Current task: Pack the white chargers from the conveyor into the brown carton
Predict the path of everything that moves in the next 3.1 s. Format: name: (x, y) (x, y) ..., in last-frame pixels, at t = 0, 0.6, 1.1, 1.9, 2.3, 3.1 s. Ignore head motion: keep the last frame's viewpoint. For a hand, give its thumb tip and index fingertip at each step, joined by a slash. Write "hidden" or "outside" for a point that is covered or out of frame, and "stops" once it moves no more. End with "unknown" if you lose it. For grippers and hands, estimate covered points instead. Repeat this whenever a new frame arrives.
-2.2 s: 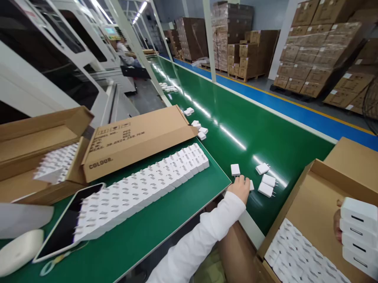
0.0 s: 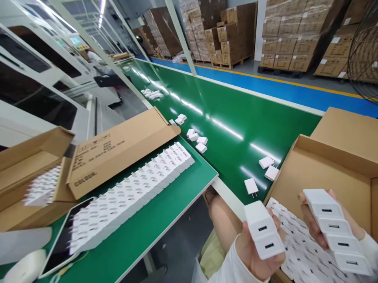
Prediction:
stack of four white chargers: (335, 231) (370, 237) (332, 234) hidden hidden hidden
pair of white chargers: (263, 230) (332, 208) hidden hidden hidden hidden
white charger: (251, 186) (251, 186) (246, 189) (239, 193) (250, 197) (311, 191)
white charger: (266, 163) (266, 163) (265, 169) (264, 176) (267, 164) (324, 178)
left hand: (250, 220)/(271, 218) (335, 224)/(328, 202) (284, 185)/(287, 181) (231, 185)/(243, 183) (253, 199)/(253, 185) (291, 195)/(295, 188)
right hand: (328, 190)/(305, 204) (358, 227)/(355, 218) unknown

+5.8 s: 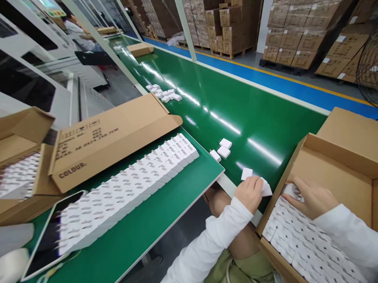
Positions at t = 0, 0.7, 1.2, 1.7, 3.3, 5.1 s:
stack of four white chargers: hidden hidden (241, 152) (228, 150) outside outside
white charger: hidden hidden hidden (242, 172) (269, 190) hidden
left hand: (255, 190)/(261, 183) (274, 195)/(272, 192) (186, 189)/(194, 185) (192, 186)/(197, 176) (255, 194)/(266, 183) unknown
right hand: (285, 195)/(287, 188) (258, 175)/(251, 178) (241, 158)/(243, 151) (222, 158)/(224, 149) outside/(348, 209) (376, 207)/(373, 199)

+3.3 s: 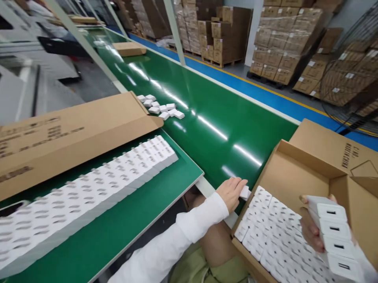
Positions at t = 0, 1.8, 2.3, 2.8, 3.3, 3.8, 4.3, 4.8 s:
stack of four white chargers: (334, 236) (335, 211) hidden hidden hidden hidden hidden hidden
stack of four white chargers: hidden hidden hidden (153, 162) (155, 158) (158, 182) (144, 188) hidden
right hand: (328, 190)/(305, 205) (327, 202)/(327, 196) (315, 216)/(307, 210) (252, 174)/(247, 165) (174, 159)/(174, 150) (185, 184)/(179, 170) (144, 206)/(153, 184) unknown

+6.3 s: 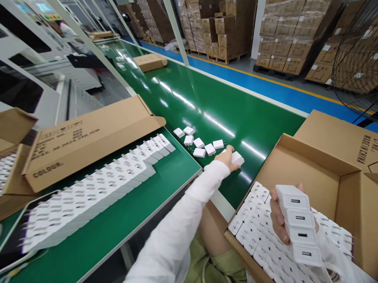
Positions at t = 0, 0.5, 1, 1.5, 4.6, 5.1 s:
stack of four white chargers: (298, 224) (282, 182) hidden hidden hidden hidden
pair of white chargers: (235, 158) (171, 187) (158, 185) stops
white charger: hidden (229, 160) (238, 164) (126, 207) hidden hidden
stack of four white chargers: hidden hidden hidden (234, 152) hidden (317, 216)
left hand: (237, 168)/(232, 153) (160, 192)/(169, 184) (239, 169)/(238, 162) (133, 210)/(128, 197) (233, 179)/(235, 180) (238, 176)/(241, 177)
right hand: (295, 184)/(275, 200) (286, 167)/(288, 174) (269, 177)/(271, 170) (235, 156)/(230, 151) unknown

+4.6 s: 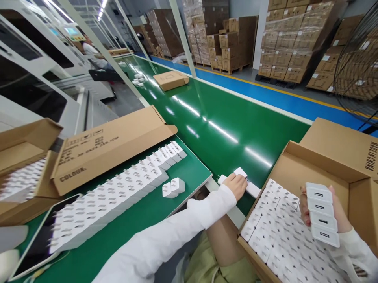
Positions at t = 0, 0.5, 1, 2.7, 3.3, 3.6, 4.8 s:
pair of white chargers: (174, 188) (174, 188) (174, 188) (174, 188) (174, 188) (171, 187) (249, 247)
stack of white chargers: hidden hidden (191, 175) (187, 181) (187, 181) (189, 181) (286, 254)
white charger: hidden hidden (240, 192) (226, 195) (157, 194) (165, 191) hidden
white charger: (240, 173) (240, 173) (240, 173) (240, 173) (187, 175) (171, 181) hidden
left hand: (243, 185)/(244, 186) (248, 182)/(250, 183) (195, 178)/(193, 170) (223, 200)/(225, 185) (160, 201)/(167, 183) (170, 201)/(173, 180) (232, 212)/(262, 241)

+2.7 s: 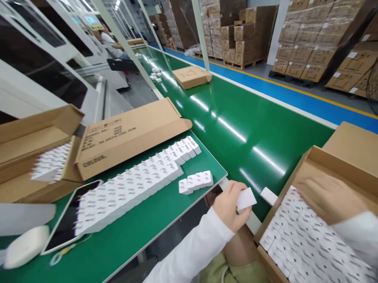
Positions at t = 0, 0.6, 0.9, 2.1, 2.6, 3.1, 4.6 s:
pair of white chargers: (187, 186) (187, 186) (189, 184) (278, 261) (286, 281) (306, 204) hidden
stack of white chargers: (204, 179) (204, 179) (205, 179) (319, 275) outside (349, 212) hidden
white charger: (246, 199) (174, 189) (181, 187) hidden hidden hidden hidden
white charger: (269, 197) (215, 174) (204, 179) hidden hidden hidden hidden
left hand: (243, 205)/(245, 189) (175, 196)/(183, 179) (186, 197)/(188, 177) (257, 219)/(289, 256) (260, 232)/(301, 262) (318, 204)/(298, 192) (252, 192)/(262, 181)

